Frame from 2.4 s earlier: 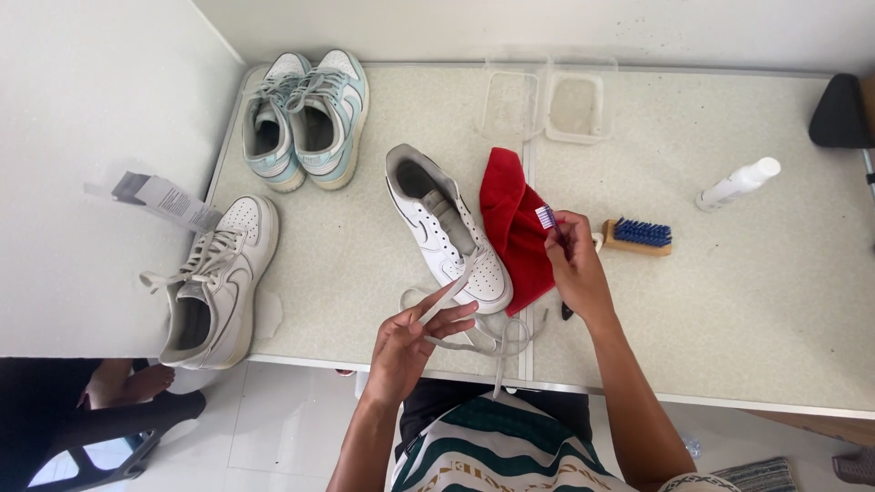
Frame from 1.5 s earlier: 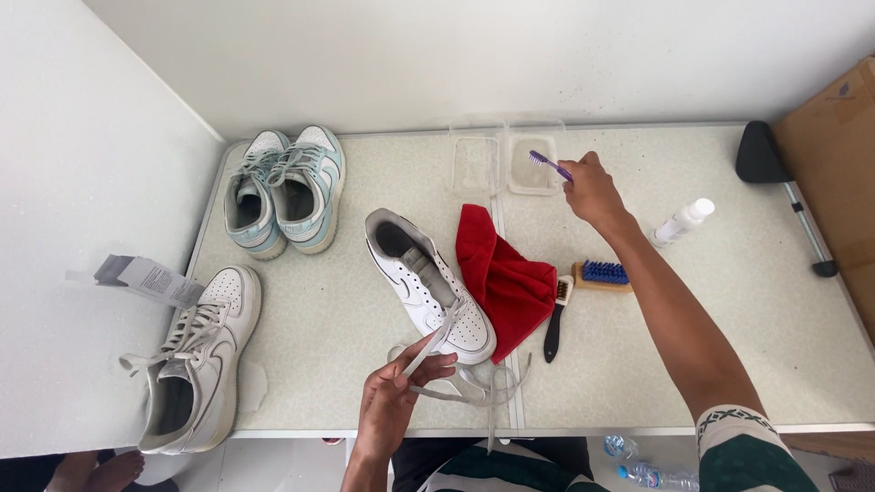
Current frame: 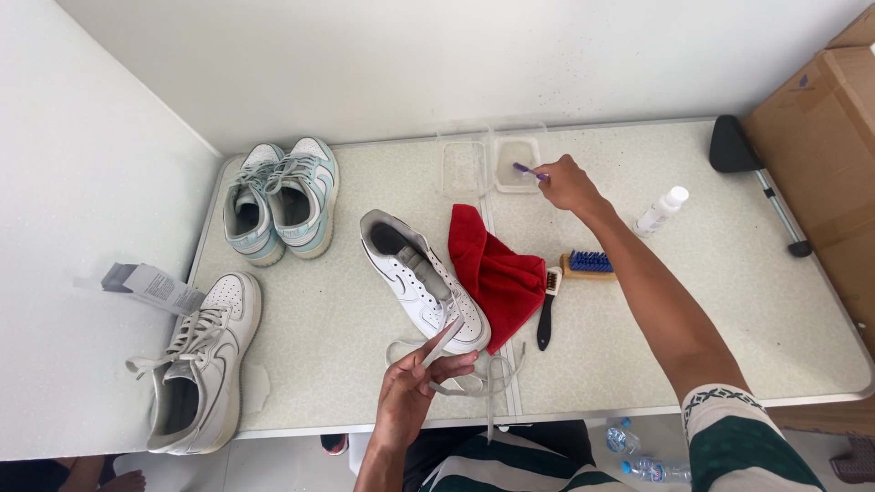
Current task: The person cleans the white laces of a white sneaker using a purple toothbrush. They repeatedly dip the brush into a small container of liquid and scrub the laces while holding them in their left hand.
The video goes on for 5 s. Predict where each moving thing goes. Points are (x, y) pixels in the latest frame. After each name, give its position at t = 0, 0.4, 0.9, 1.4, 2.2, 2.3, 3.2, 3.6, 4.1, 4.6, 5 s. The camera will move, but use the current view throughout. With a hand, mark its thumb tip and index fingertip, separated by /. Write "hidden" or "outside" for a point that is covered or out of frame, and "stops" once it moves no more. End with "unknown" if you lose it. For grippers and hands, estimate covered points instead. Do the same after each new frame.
purple toothbrush: (537, 175) (538, 172) (533, 176) (545, 171) (544, 190) (543, 183) (472, 335) (466, 331) (472, 325) (466, 334) (482, 304)
loose white shoelace: (440, 348) (440, 348) (450, 350) (458, 346) (457, 340) (457, 342) (435, 353) (437, 355) (442, 351) stops
left hand: (422, 363)/(426, 394) (424, 363)/(453, 329) (437, 366)/(443, 395) (445, 363)/(456, 388) (447, 352)/(452, 382) (448, 355)/(452, 386) (425, 365)/(420, 391) (428, 373)/(422, 394) (432, 365)/(428, 388) (430, 364)/(424, 386) (432, 359)/(462, 338)
right hand: (543, 179)/(534, 174) (541, 176)/(536, 170) (540, 180)/(531, 175) (557, 181)/(544, 168) (550, 200)/(542, 188) (550, 197)/(541, 179) (475, 328)/(468, 324) (470, 329)/(471, 318) (474, 322)/(485, 307) (465, 334)/(475, 319) (485, 298)/(496, 289)

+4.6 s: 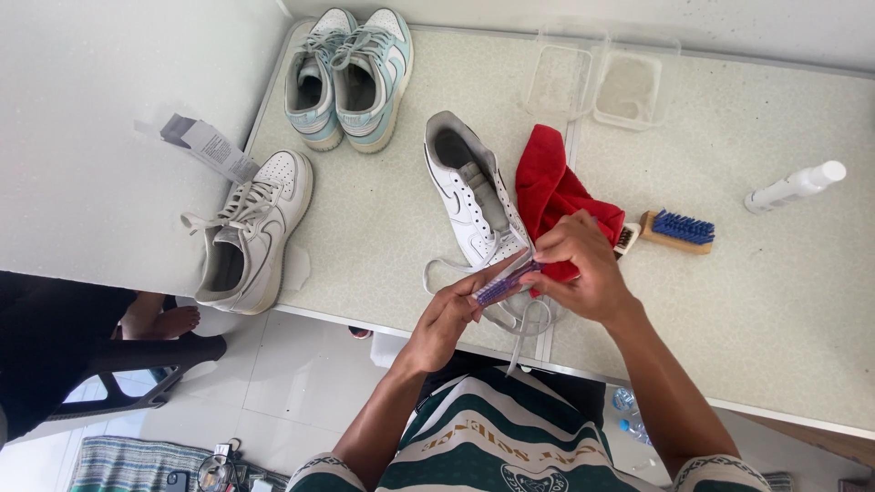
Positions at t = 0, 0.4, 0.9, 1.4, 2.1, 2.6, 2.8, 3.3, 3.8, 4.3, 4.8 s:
purple toothbrush: (521, 273) (548, 245) (534, 258) (534, 261) (551, 237) (548, 236) (543, 238) (537, 246) (530, 251) (538, 264) (523, 264)
left hand: (478, 297)/(466, 316) (483, 293)/(519, 279) (478, 291)/(470, 310) (477, 294)/(469, 313) stops
right hand: (520, 273)/(535, 260) (552, 240)/(569, 233) (535, 259)/(552, 246) (535, 261)/(552, 249) (556, 236)/(572, 225) (550, 232)/(565, 224) (543, 237)/(557, 229) (541, 246)/(553, 233) (534, 252)/(548, 236) (538, 260)/(555, 250) (523, 262)/(540, 250)

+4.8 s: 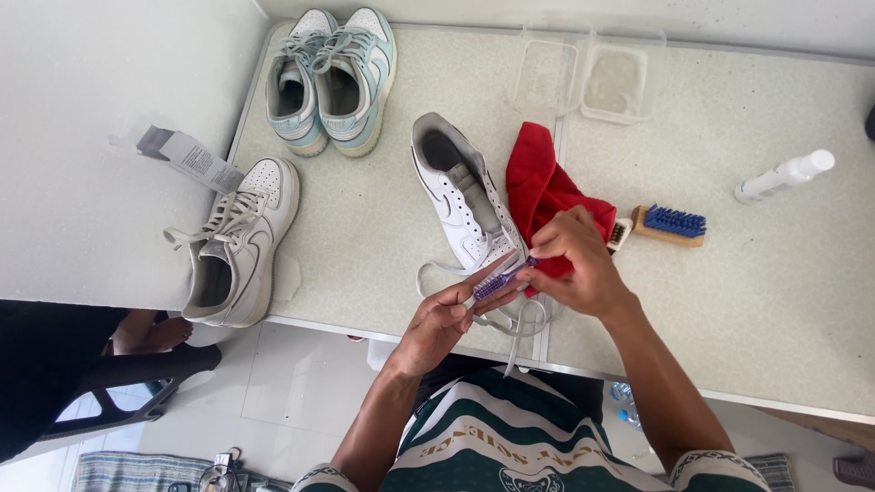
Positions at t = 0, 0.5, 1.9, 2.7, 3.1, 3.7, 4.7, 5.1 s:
purple toothbrush: (517, 272) (513, 283) (520, 263) (542, 235) (536, 250) (548, 233) (530, 297) (564, 300)
loose white shoelace: (477, 295) (483, 295) (483, 279) (483, 280) (484, 279) (478, 274) (490, 288) (508, 289)
left hand: (464, 310)/(461, 330) (470, 309)/(467, 325) (474, 296)/(471, 311) (474, 298)/(467, 314) (472, 297)/(464, 308) (464, 295)/(459, 313) (483, 307)/(485, 324) (479, 314)/(487, 335)
right hand: (517, 270)/(533, 257) (513, 284)/(528, 267) (520, 266)/(532, 254) (544, 234)/(560, 224) (538, 248)/(550, 239) (551, 233)/(564, 224) (506, 275)/(497, 266) (544, 258)/(542, 255)

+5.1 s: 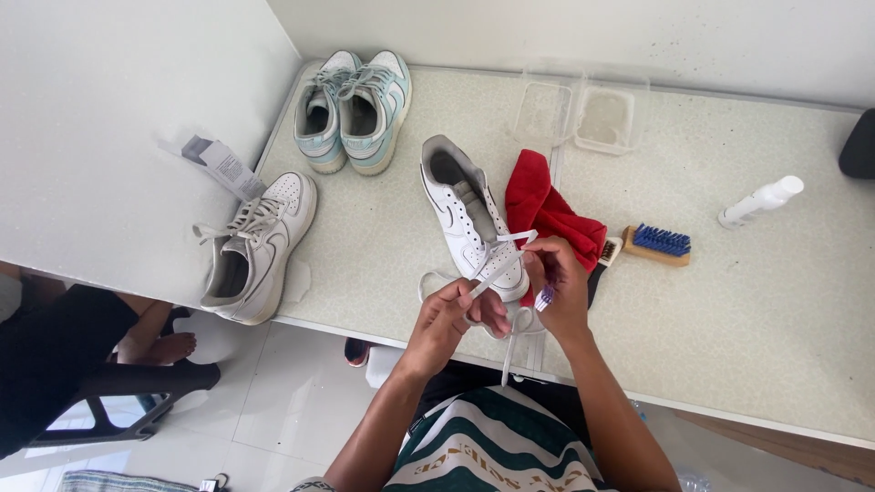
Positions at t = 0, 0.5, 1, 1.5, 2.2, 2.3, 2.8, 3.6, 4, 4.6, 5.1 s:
purple toothbrush: (547, 290) (575, 311) (532, 324) (525, 320) (533, 286) (521, 290) (521, 279) (520, 277) (526, 290) (529, 289) (522, 286)
loose white shoelace: (495, 276) (504, 285) (481, 282) (472, 273) (481, 277) (487, 275) (496, 287) (493, 284) (496, 285) (495, 290) (503, 302)
left hand: (468, 295)/(475, 316) (478, 298)/(492, 308) (460, 286)/(460, 295) (446, 275)/(448, 287) (469, 281)/(470, 294) (475, 278)/(477, 296) (486, 286)/(484, 305) (484, 284)/(485, 305) (485, 285)/(488, 306) (481, 288)/(484, 309) (492, 300)/(494, 322)
right hand: (529, 251)/(527, 249) (544, 270)/(540, 267) (507, 286)/(507, 283) (503, 279)/(503, 278) (552, 271)/(534, 292) (539, 267)/(526, 294) (536, 251)/(524, 278) (537, 252)/(521, 278) (545, 262)/(528, 285) stops

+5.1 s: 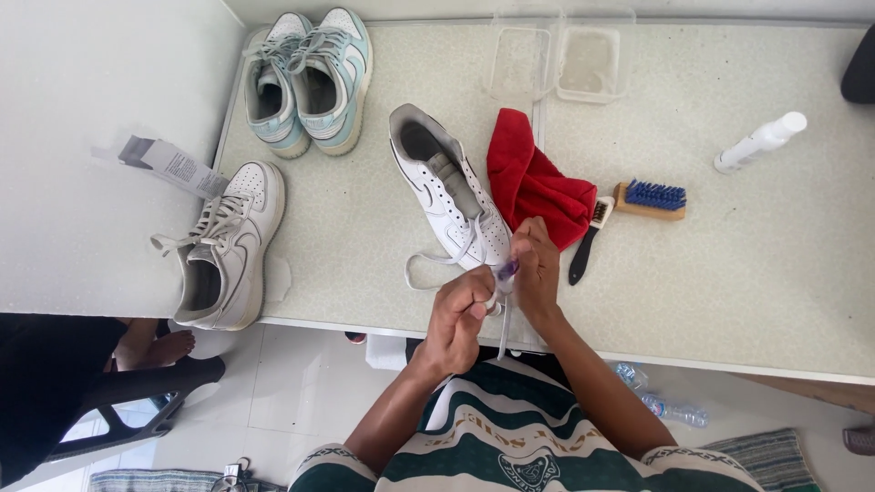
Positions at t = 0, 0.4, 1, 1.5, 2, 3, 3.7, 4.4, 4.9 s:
purple toothbrush: (511, 268) (522, 276) (512, 266) (513, 286) (523, 272) (522, 287) (552, 225) (598, 55) (601, 67)
loose white shoelace: (491, 295) (481, 292) (483, 295) (486, 299) (483, 289) (483, 283) (466, 266) (461, 258) (453, 263)
left hand: (478, 296)/(483, 317) (467, 291)/(471, 311) (468, 292)/(473, 315) (479, 292)/(483, 315) (469, 286)/(474, 307) (470, 281)/(474, 301) (437, 265)/(444, 281) (449, 265)/(469, 267) (442, 269)/(460, 273)
right hand: (529, 240)/(512, 267) (536, 245)/(520, 272) (527, 240)/(513, 267) (530, 253)/(511, 278) (543, 244)/(527, 270) (538, 252)/(526, 280) (570, 223)/(542, 247) (612, 71)/(606, 64) (614, 83)/(609, 75)

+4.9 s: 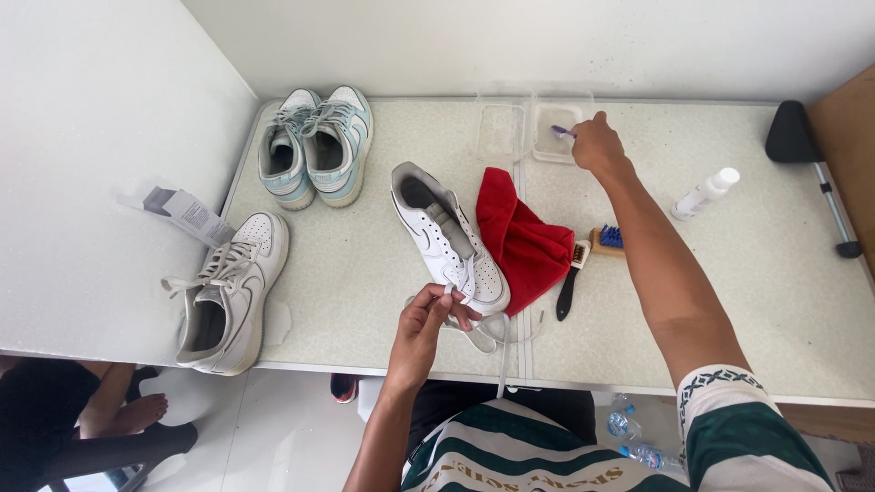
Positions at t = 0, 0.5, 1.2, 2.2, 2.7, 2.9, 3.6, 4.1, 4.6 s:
purple toothbrush: (569, 133) (580, 150) (575, 167) (575, 164) (527, 232) (549, 244) (517, 284) (503, 294) (510, 312)
loose white shoelace: (455, 291) (450, 323) (436, 339) (473, 261) (483, 270) (485, 274) (459, 282) stops
left hand: (445, 297)/(461, 301) (440, 337)/(456, 327) (427, 352)/(442, 341) (459, 270)/(456, 279) (477, 274)/(474, 284) (468, 275)/(468, 288) (436, 278)/(435, 291) (440, 279)/(440, 292) (428, 269)/(432, 285)
right hand: (581, 145)/(576, 139) (590, 172)/(586, 154) (580, 185)/(578, 167) (564, 198)/(574, 167) (490, 276)/(514, 215) (500, 280)/(537, 218) (526, 297)/(502, 293) (478, 293)/(482, 282) (486, 295)/(487, 293)

